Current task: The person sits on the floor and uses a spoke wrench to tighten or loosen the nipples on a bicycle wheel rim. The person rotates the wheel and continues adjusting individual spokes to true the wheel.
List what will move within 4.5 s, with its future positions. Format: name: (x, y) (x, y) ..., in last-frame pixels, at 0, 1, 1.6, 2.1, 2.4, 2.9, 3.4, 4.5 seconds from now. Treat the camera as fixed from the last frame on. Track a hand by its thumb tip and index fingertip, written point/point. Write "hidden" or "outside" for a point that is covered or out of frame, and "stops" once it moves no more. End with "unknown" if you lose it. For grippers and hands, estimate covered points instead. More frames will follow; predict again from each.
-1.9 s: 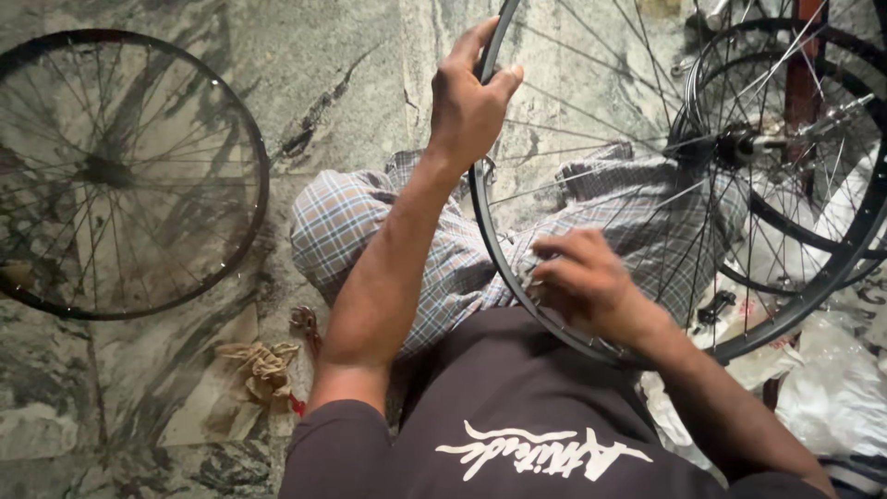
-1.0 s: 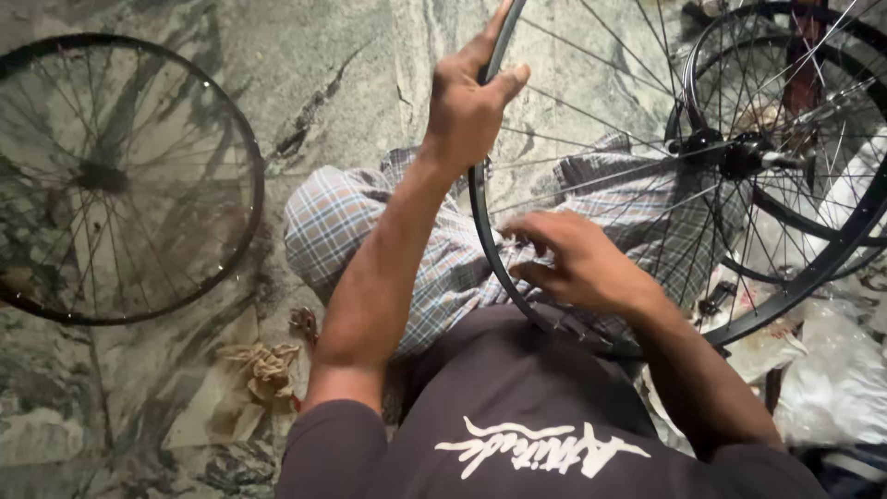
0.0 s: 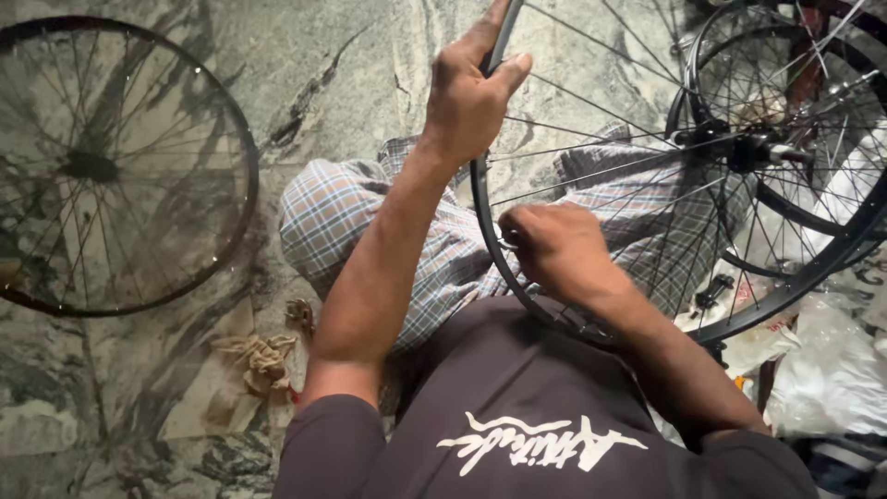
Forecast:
right hand: (526, 234)/(512, 218) (518, 260)/(505, 221) (513, 244)/(530, 231) (519, 246)/(527, 233) (513, 246)/(522, 230) (516, 244)/(522, 231) (523, 241)/(514, 224) (520, 267)/(519, 238)

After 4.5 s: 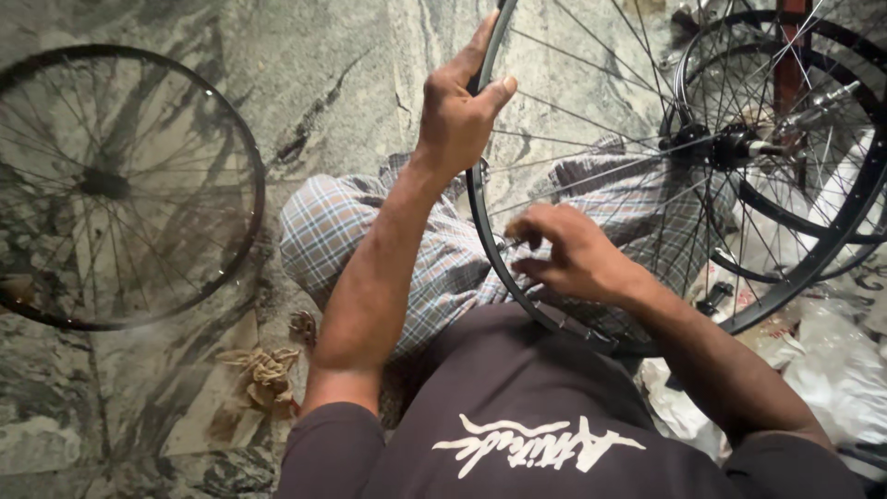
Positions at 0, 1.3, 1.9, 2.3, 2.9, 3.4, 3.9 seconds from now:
left hand: (513, 84)/(495, 13) (500, 73)/(483, 18) (504, 65)/(482, 3) (501, 67)/(482, 8) (498, 74)/(482, 20) (512, 57)/(502, 14) (504, 74)/(495, 64)
right hand: (516, 272)/(515, 243) (513, 276)/(507, 258) (525, 242)/(511, 226) (524, 248)/(511, 233) (518, 248)/(511, 228) (519, 266)/(501, 235) (526, 248)/(509, 218)

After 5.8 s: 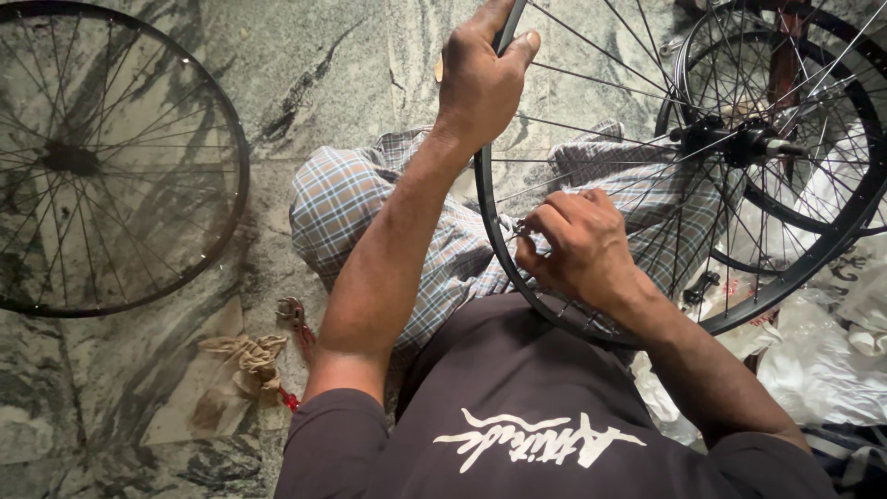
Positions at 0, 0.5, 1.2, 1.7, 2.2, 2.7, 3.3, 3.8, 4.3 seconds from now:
small metal spoke wrench: (521, 227) (510, 234) (516, 239) (523, 222) (512, 208) (510, 237) (514, 233) (496, 231) (505, 236)
left hand: (536, 32)/outside (531, 34)/outside (526, 42)/outside (526, 41)/outside (532, 48)/outside (522, 41)/outside (524, 38)/outside (508, 42)/outside (509, 50)/(504, 15)
right hand: (525, 237)/(536, 229) (522, 252)/(512, 231) (521, 262)/(514, 236) (528, 243)/(533, 230) (522, 233)/(515, 220) (509, 254)/(523, 230) (512, 237)/(502, 204) (510, 229)/(507, 217) (519, 247)/(498, 217)

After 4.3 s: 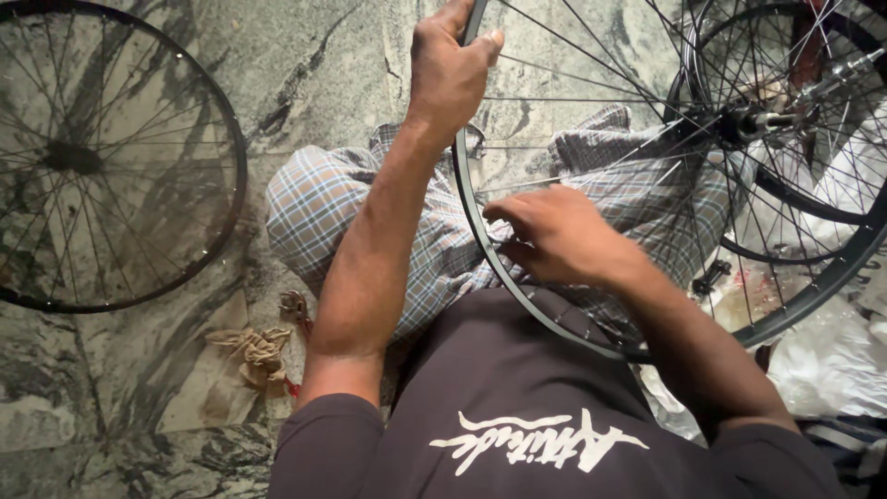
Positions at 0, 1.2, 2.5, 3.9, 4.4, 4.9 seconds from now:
black spoked bicycle wheel: (718, 125) (739, 132) (727, 137) stops
small metal spoke wrench: (500, 231) (518, 237) (512, 245) (509, 231) stops
left hand: (500, 37)/outside (514, 40)/(513, 0) (506, 39)/outside (500, 43)/(489, 35) (501, 39)/outside (504, 45)/outside
right hand: (515, 242)/(493, 212) (532, 267)/(512, 227) (511, 267)/(495, 225) (504, 243)/(515, 227) (526, 265)/(505, 244) (519, 249)/(512, 231)

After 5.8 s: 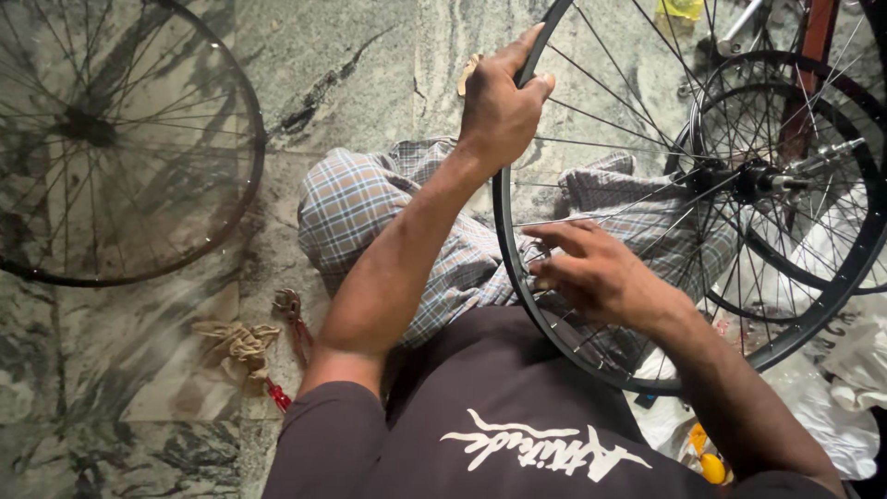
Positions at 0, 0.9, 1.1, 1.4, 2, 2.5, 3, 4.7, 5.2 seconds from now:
black spoked bicycle wheel: (729, 180) (733, 184) (736, 170) (736, 175) (738, 171) (736, 173) (738, 174) (707, 195) (713, 199)
small metal spoke wrench: (538, 255) (535, 286) (557, 261) (526, 264) (533, 266) (536, 267) (530, 266) (530, 286) hidden
right hand: (551, 285)/(542, 267) (544, 312)/(547, 294) (574, 272)/(570, 263) (542, 280)/(526, 250) (531, 281)/(527, 246) (551, 265)/(540, 242) (532, 285)/(524, 245) (545, 305)/(541, 293) (549, 310)/(550, 299)

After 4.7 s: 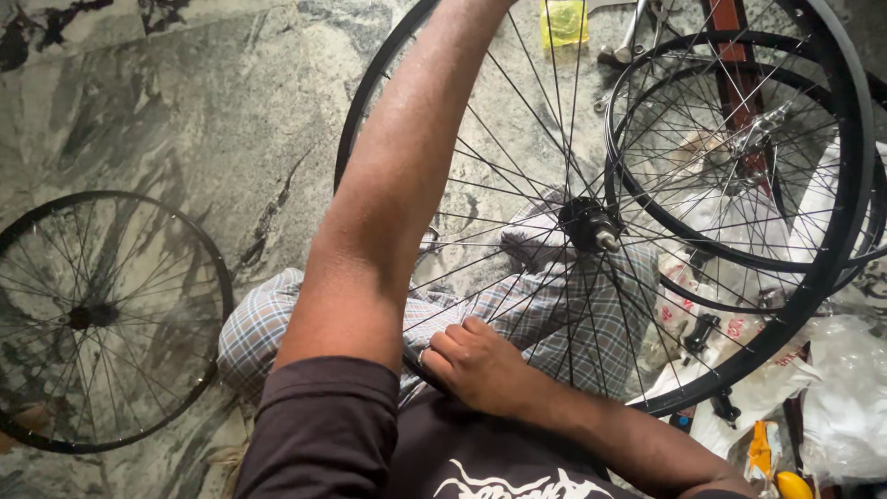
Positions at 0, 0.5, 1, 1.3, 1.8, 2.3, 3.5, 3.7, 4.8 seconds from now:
black spoked bicycle wheel: (588, 225) (594, 227) (594, 215) (579, 225) (494, 233) (492, 229) (510, 229) (493, 243) (508, 238)
small metal spoke wrench: (424, 358) hidden hidden hidden (368, 339) (368, 337) (369, 311) (358, 316) (344, 321)
right hand: (442, 373)/(437, 362) (445, 378)/(444, 367) (455, 359)/(449, 351) (424, 348)/(419, 340) (389, 349)/(365, 328) (375, 326)/(363, 317) (377, 302)/(359, 287) (366, 346)/(346, 317) (351, 355)/(334, 335)

